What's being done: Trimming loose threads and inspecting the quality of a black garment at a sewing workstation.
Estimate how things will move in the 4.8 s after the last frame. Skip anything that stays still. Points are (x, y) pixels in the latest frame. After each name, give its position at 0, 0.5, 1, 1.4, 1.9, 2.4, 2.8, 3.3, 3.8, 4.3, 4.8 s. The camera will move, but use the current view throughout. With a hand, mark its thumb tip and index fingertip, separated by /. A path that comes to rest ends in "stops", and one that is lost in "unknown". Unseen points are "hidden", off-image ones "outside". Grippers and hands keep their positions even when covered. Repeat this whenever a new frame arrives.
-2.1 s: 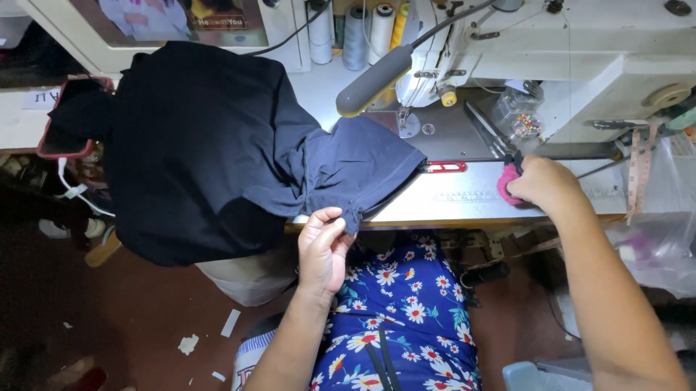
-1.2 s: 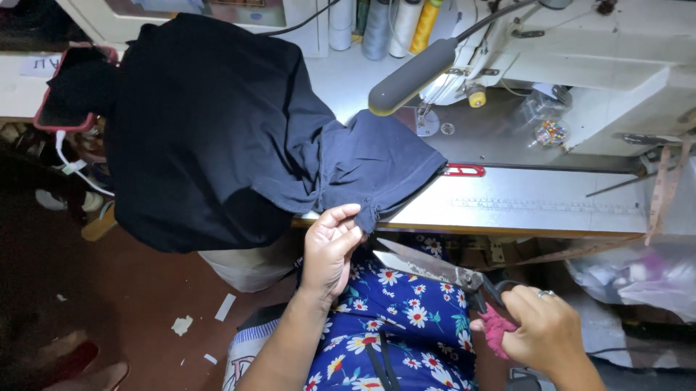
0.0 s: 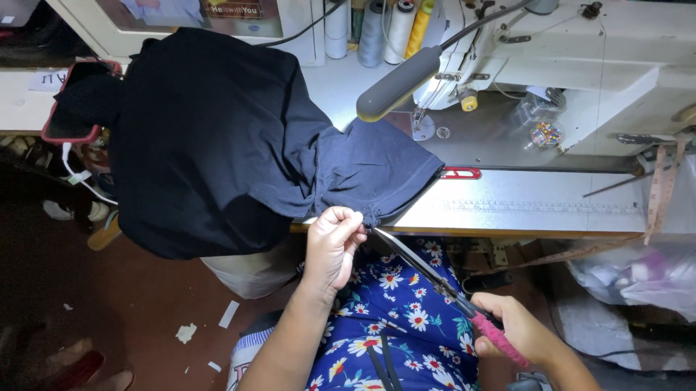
large pink-handled scissors: (455, 298) (453, 292) (451, 312) (450, 312) (451, 312) (459, 305) (455, 302) (461, 311) (462, 311) (463, 308) (452, 311)
left hand: (360, 215)/(355, 219) (369, 226)/(352, 226) (364, 234)/(358, 226) (364, 235)/(359, 226) (368, 235)/(365, 225) (361, 241)/(374, 226) (380, 245)/(374, 227) (367, 232)/(368, 224) (369, 234)/(370, 225) (369, 240)/(380, 228) (371, 231)/(383, 237)
right hand: (467, 343)/(457, 326) (461, 338)/(456, 317) (467, 356)/(445, 335) (472, 356)/(446, 337) (475, 359)/(449, 338) (462, 353)/(473, 336) (468, 348)/(457, 328) (476, 359)/(463, 337) (477, 360)/(465, 338) (472, 357)/(465, 333) (489, 345)/(480, 342)

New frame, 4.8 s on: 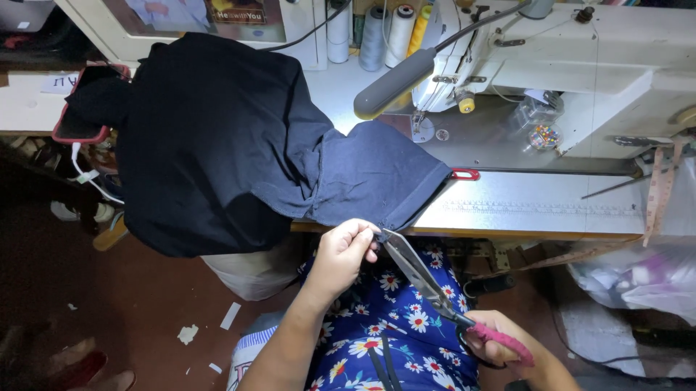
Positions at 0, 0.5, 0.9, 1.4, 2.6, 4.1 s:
large pink-handled scissors: (450, 312) (454, 307) (459, 280) (448, 276) (446, 287) (432, 274)
left hand: (369, 231)/(382, 237) (366, 241)/(381, 235) (380, 202)/(396, 198) (352, 213)/(360, 203) (374, 214)/(373, 220) (381, 227)/(381, 232)
right hand: (486, 346)/(478, 343) (483, 349)/(448, 332) (479, 318)/(475, 316) (467, 307)/(461, 310) (470, 325)/(465, 319) (443, 314)/(449, 310)

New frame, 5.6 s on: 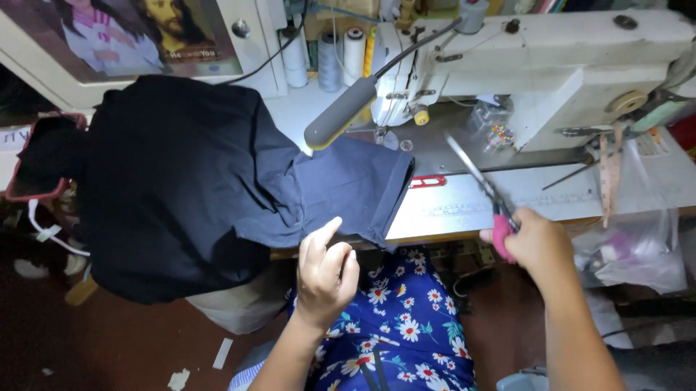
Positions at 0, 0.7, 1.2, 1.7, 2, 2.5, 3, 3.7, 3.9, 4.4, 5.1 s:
black garment: (207, 187) (199, 188) (193, 184) (198, 179) (195, 184) (195, 169) stops
large pink-handled scissors: (493, 198) (482, 168) stops
red thread snips: (426, 181) (426, 181) (426, 181) (426, 181) (426, 181) (426, 181) (408, 176) (396, 164) (386, 166) (388, 169) (392, 158)
left hand: (349, 247)/(348, 249) (340, 198)/(339, 195) (318, 181)/(315, 178) (344, 165)/(346, 149) (349, 171)/(347, 160) (378, 155)/(386, 149) (375, 175)/(392, 164) (361, 155)/(373, 140) (360, 158)/(371, 143) (364, 158)/(373, 144) (365, 162)/(373, 145)
right hand: (483, 232)/(514, 238) (483, 200)/(500, 185) (350, 183)/(342, 158) (345, 165)/(346, 153) (376, 161)/(377, 164) (389, 167)/(391, 174) (406, 160)/(403, 166) (396, 168)/(397, 162) (379, 170)/(384, 167) (377, 169)/(381, 171) (384, 158)/(383, 158)

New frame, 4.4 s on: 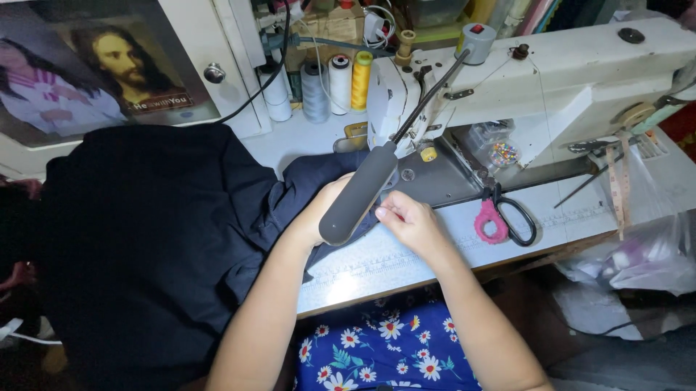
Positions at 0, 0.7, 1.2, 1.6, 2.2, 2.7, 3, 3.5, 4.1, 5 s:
black garment: (169, 252) (169, 253) (168, 253) (167, 252) (166, 253) (167, 251) (165, 252) (166, 252) (164, 246) (305, 192)
red thread snips: (391, 213) (395, 201) (403, 210) (419, 199) (407, 202) (402, 217) (394, 215) (423, 211) (445, 205) (445, 205)
left hand: (365, 206)/(373, 190) (368, 211)/(374, 192) (373, 217)/(377, 199) (374, 220)/(377, 203) (380, 223)/(381, 208) (371, 227)/(382, 210) (369, 229)/(384, 206) (370, 230)/(385, 205) (368, 229)/(384, 203) (347, 231)/(349, 234)
right hand: (379, 213)/(383, 214) (386, 201)/(384, 200) (380, 201)/(383, 205) (405, 192)/(403, 199) (394, 197)/(392, 201) (403, 220)/(401, 219) (391, 218)/(391, 222) (409, 217)/(415, 205) (400, 202)/(400, 201) outside

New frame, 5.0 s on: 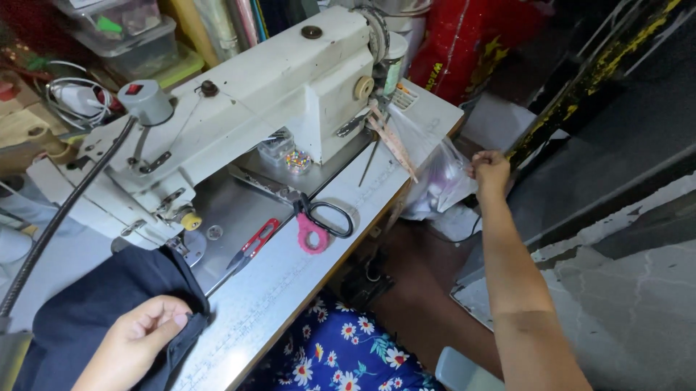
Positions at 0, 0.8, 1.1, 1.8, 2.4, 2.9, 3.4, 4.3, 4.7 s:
black garment: (98, 315) (13, 376) outside outside outside outside outside outside outside
left hand: (184, 318)/(189, 319) (182, 313)/(182, 318) (182, 301)/(183, 307) (108, 298)/(112, 285) (120, 316)/(102, 282) (93, 321)/(72, 333) (60, 347)/(71, 315) (84, 344)/(81, 315) (66, 327)/(73, 315)
right hand: (478, 159)/(476, 155) (435, 172)/(440, 171) (457, 154)/(458, 140) (154, 305)/(138, 294) (110, 305)/(104, 305) (119, 301)/(119, 297) (149, 276)/(143, 265) (101, 331)/(120, 331) (132, 319)/(125, 298)

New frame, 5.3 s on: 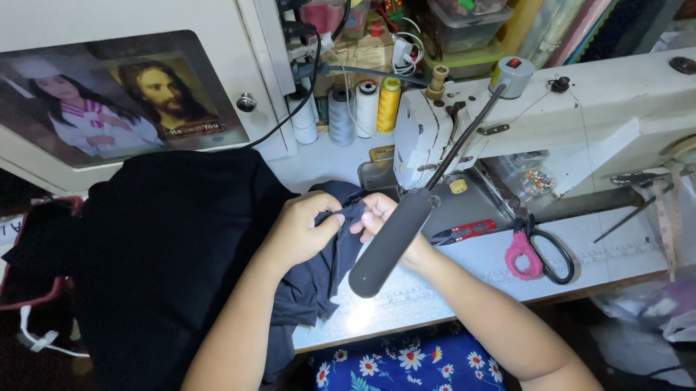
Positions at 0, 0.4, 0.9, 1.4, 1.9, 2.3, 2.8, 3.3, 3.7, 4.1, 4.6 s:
left hand: (339, 220)/(341, 212) (344, 224)/(335, 208) (336, 214)/(346, 218) (352, 222)/(343, 233) (340, 215)/(328, 226) (329, 221)/(325, 214) (329, 227)/(335, 208) (334, 230)/(337, 210) (330, 223)/(331, 212) (346, 229)/(329, 239) (341, 240)/(329, 239)
right hand: (361, 215)/(357, 211) (355, 217)/(345, 205) (356, 218)/(353, 198) (352, 220)/(349, 204) (357, 223)/(353, 201) (357, 230)/(341, 226) (353, 229)/(351, 225) (359, 224)/(368, 223) (358, 239)/(361, 234) (351, 242)/(354, 239) (350, 237)/(354, 240)

